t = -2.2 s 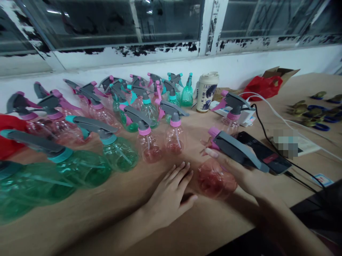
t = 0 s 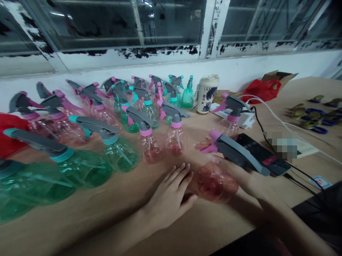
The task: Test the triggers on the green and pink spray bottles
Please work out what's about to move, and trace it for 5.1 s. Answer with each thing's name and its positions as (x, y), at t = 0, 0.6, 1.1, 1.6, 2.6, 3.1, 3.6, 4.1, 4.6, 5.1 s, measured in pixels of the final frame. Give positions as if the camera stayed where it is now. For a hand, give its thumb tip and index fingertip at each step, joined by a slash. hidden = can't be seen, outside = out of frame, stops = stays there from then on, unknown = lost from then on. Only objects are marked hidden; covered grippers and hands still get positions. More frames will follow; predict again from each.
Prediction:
pink spray bottle with grey head: hidden (223, 173) (222, 173) (222, 173) (221, 173) (221, 173) (221, 172) (220, 171) (207, 137) (199, 129)

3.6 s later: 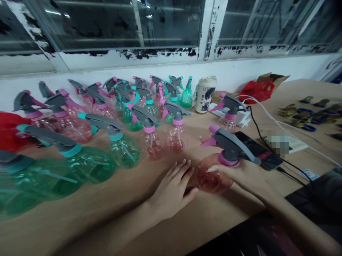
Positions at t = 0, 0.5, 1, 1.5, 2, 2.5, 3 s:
pink spray bottle with grey head: (220, 164) (219, 164) (207, 134) (199, 126) stops
pale pink spray bottle with grey head: (228, 122) (228, 122) (228, 122) (228, 122) (226, 123) (240, 147) (184, 183)
left hand: (196, 191)/(194, 169) (196, 190)/(194, 171) (195, 189)/(194, 169) (194, 188)/(195, 167) (194, 186)/(196, 169) (201, 191)/(200, 167) (188, 210)/(175, 166)

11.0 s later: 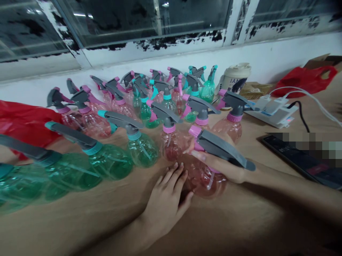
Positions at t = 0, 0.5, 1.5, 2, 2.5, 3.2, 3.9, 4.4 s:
pale pink spray bottle with grey head: (211, 171) (211, 171) (218, 171) (282, 138) (262, 120) (258, 127) stops
left hand: (190, 192)/(187, 175) (190, 192)/(188, 175) (188, 191)/(187, 173) (194, 191)/(197, 174) (203, 193)/(207, 176) outside/(130, 221) outside outside
right hand: (192, 153)/(196, 159) (193, 161)/(189, 155) (224, 176)/(220, 160) (293, 134)/(283, 129) (271, 114)/(261, 113) unknown

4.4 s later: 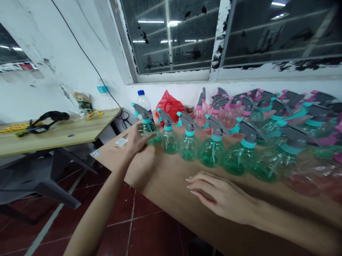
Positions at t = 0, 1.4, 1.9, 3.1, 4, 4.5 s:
green spray bottle with grey head: (149, 128) outside outside outside outside outside
left hand: (155, 134)/(146, 125) outside outside/(330, 206) (334, 245)/(319, 203) stops
right hand: (199, 193)/(189, 192) outside outside outside outside outside

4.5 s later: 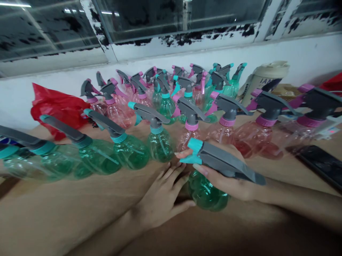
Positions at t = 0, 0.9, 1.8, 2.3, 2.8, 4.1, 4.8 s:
right hand: (194, 167)/(187, 162) (194, 169)/(195, 170) (196, 171)/(206, 178) (196, 172)/(192, 170) (195, 173)/(194, 171) (196, 171)/(195, 169) (196, 177)/(191, 165)

